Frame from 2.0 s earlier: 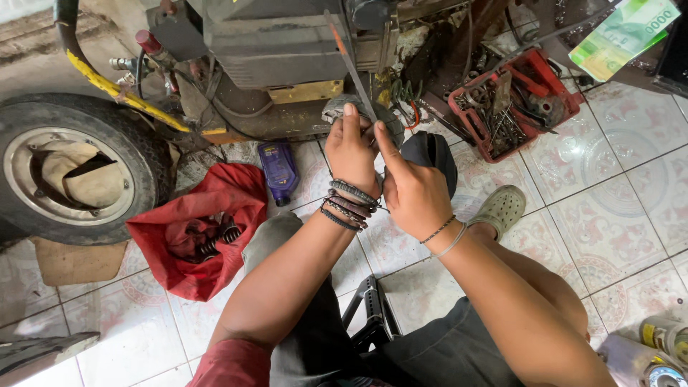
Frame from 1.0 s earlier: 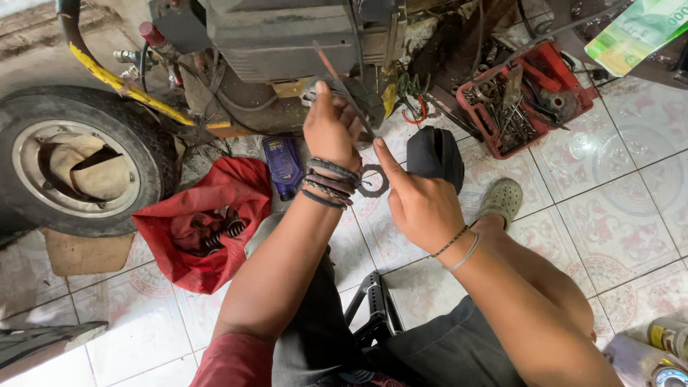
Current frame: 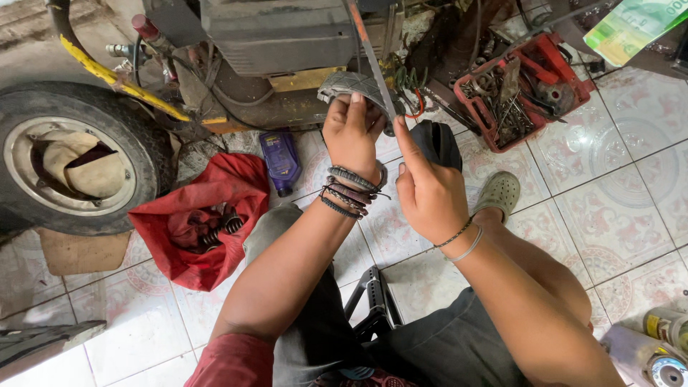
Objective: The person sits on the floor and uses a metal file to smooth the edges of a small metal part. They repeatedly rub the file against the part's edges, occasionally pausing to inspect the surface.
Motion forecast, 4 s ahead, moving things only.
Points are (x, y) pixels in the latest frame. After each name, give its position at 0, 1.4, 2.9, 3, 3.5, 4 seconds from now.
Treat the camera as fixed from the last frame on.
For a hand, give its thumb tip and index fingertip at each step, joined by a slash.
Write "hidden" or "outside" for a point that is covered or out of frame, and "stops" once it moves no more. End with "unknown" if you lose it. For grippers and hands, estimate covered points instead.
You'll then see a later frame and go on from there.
thin metal file blade with orange mark: (375, 65) (359, 75) (365, 52) (364, 55) (375, 74) (376, 80)
curved gray metal brake shoe: (360, 86) (363, 89) (375, 101) stops
left hand: (357, 95)/(364, 104) (338, 86)/(351, 102) (360, 105)/(373, 121) (360, 106)/(372, 123) (365, 106)/(379, 122) (366, 104)/(379, 121)
right hand: (411, 168)/(399, 122) (406, 176)/(386, 128) (403, 163)/(388, 114) (403, 166)/(388, 118) (413, 173)/(399, 126) (416, 179)/(401, 133)

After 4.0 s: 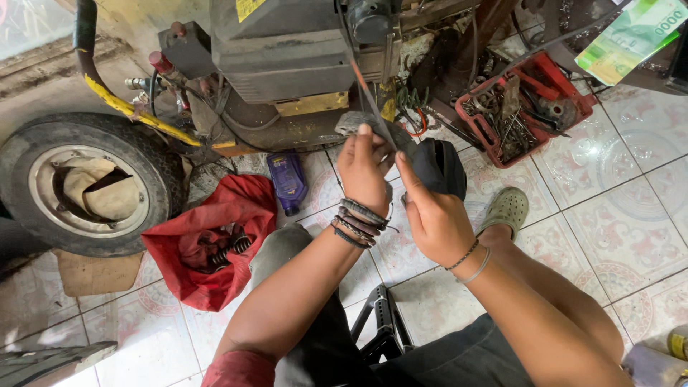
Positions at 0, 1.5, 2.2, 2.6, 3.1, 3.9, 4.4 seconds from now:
thin metal file blade with orange mark: (373, 105) (381, 110) (382, 114) (385, 89) (373, 107) (367, 90) (375, 88)
curved gray metal brake shoe: (376, 125) (381, 127) (381, 127) (391, 136) (375, 125) (373, 121) (385, 129)
left hand: (365, 127)/(379, 142) (372, 129)/(384, 142) (373, 129)/(383, 144) (387, 141)/(396, 155) (366, 127)/(377, 140) (362, 128)/(374, 142) (375, 132)/(386, 148)
right hand: (415, 198)/(398, 155) (422, 202)/(405, 157) (422, 206)/(404, 160) (413, 179)/(400, 130) (417, 198)/(397, 155) (406, 192)/(390, 142) (411, 184)/(396, 137)

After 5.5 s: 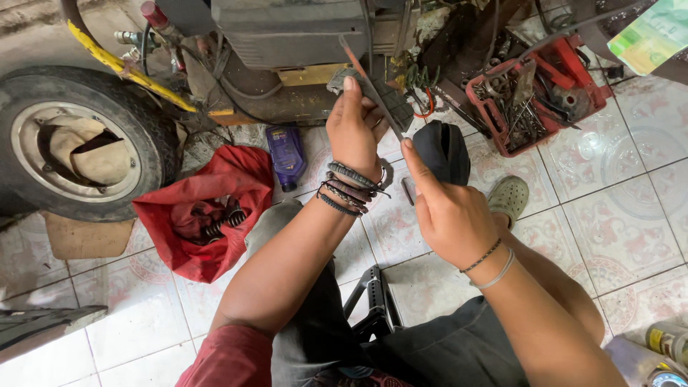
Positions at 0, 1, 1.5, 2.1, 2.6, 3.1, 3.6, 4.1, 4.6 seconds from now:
thin metal file blade with orange mark: (375, 91) (373, 72) (373, 68) (372, 66) (370, 69) (368, 67) (371, 67) (372, 67) (380, 68)
left hand: (351, 83)/(370, 100) (362, 86)/(377, 109) (364, 94)/(379, 116) (364, 96)/(377, 115) (363, 96)/(377, 112) (353, 88)/(368, 104) (359, 86)/(372, 105) (359, 87)/(372, 107) (370, 98)/(381, 116)
right hand: (425, 194)/(402, 142) (416, 179)/(399, 126) (410, 173)/(394, 121) stops

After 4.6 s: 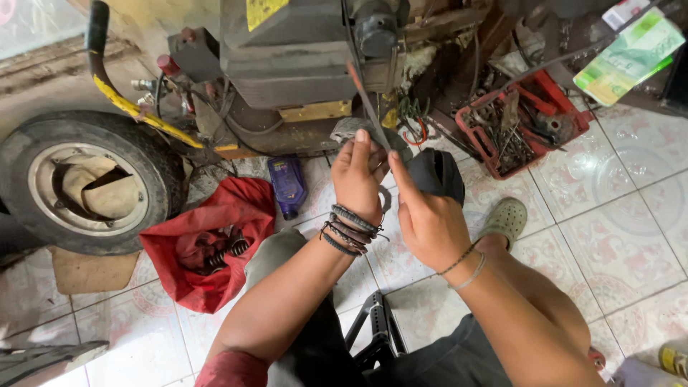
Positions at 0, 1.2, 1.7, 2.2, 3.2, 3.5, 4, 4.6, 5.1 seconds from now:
thin metal file blade with orange mark: (371, 110) (365, 103) (380, 89) (362, 119) (367, 106) (365, 110) (358, 113) (362, 109) (371, 104)
curved gray metal brake shoe: (372, 130) (376, 129) (389, 138) (354, 118) (368, 121) (363, 116) (351, 113) (358, 115) (369, 121)
left hand: (364, 133)/(375, 149) (362, 132)/(376, 142) (383, 146)/(394, 158) (341, 114)/(356, 128) (359, 128)/(371, 140) (351, 126)/(363, 137) (339, 119)/(352, 131) (350, 126)/(360, 133) (366, 128)/(377, 128)
right hand: (407, 201)/(390, 154) (406, 196)/(387, 148) (411, 189)/(398, 137) (409, 214)/(387, 165) (411, 202)/(391, 153) (409, 203)/(390, 156) (407, 207)/(384, 160) (408, 205)/(388, 155) (412, 201)/(393, 152)

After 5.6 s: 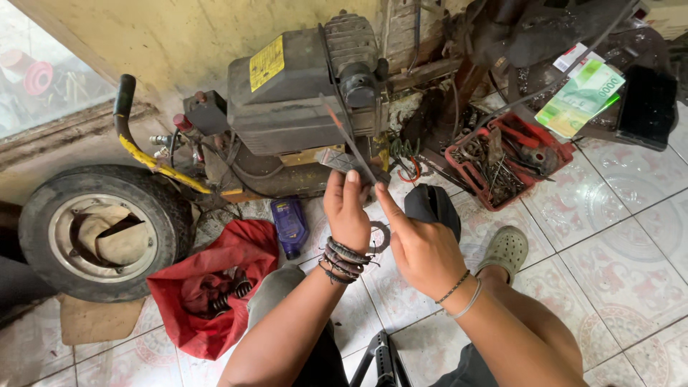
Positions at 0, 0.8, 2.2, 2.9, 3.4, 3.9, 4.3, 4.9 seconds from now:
thin metal file blade with orange mark: (353, 145) (346, 149) (343, 154) (389, 142) (450, 105) (374, 147) (410, 142) (469, 122)
curved gray metal brake shoe: (354, 163) (346, 163) (341, 161) (332, 159) (381, 174) (392, 178) (414, 173) (426, 166)
left hand: (354, 173)/(364, 161) (343, 172)/(351, 175) (338, 159)/(349, 169) (317, 160)/(335, 155) (372, 171)/(395, 165) (383, 174)/(395, 194) (388, 179)/(383, 218) (344, 162)/(358, 175)
right hand: (398, 231)/(376, 185) (392, 230)/(367, 187) (389, 230)/(366, 188) (415, 226)/(397, 183) (443, 213)/(458, 170) (418, 208)/(408, 186) (434, 196)/(438, 162) (450, 186)/(459, 172)

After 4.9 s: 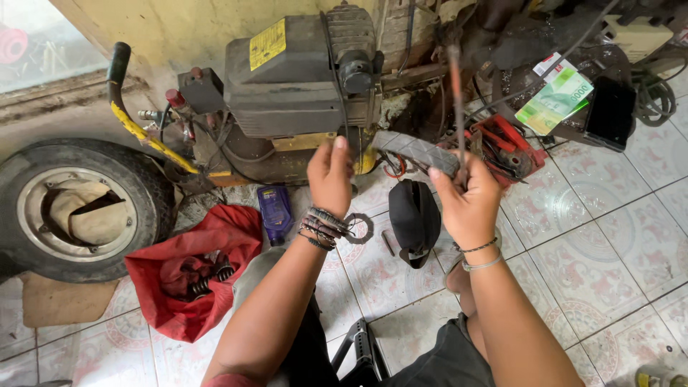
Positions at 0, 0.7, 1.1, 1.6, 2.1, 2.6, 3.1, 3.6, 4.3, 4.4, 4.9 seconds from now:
thin metal file blade with orange mark: (459, 110) (449, 156) (412, 164) (385, 165) (392, 164) (397, 168) (404, 178) (379, 173) (372, 179) (372, 179) (368, 175)
curved gray metal brake shoe: (417, 149) (376, 183) (385, 185) (370, 185) (376, 188) (371, 190) (376, 193) (363, 183) stops
left hand: (339, 141)/(352, 156) (360, 181)/(377, 197) (360, 181)/(382, 194) (359, 187)/(373, 201) (371, 192)/(384, 204) (379, 200)/(385, 210) (387, 203)/(394, 212) (359, 187)/(373, 198) (345, 181)/(367, 196) stops
right hand: (439, 170)/(447, 156) (440, 237)/(424, 221) (428, 238)/(434, 199) (415, 239)/(406, 204) (422, 236)/(413, 203) (424, 235)/(416, 205) (424, 235)/(419, 203) (416, 238)/(402, 209) (428, 252)/(405, 218) (428, 253)/(405, 218) (419, 246)/(398, 214)

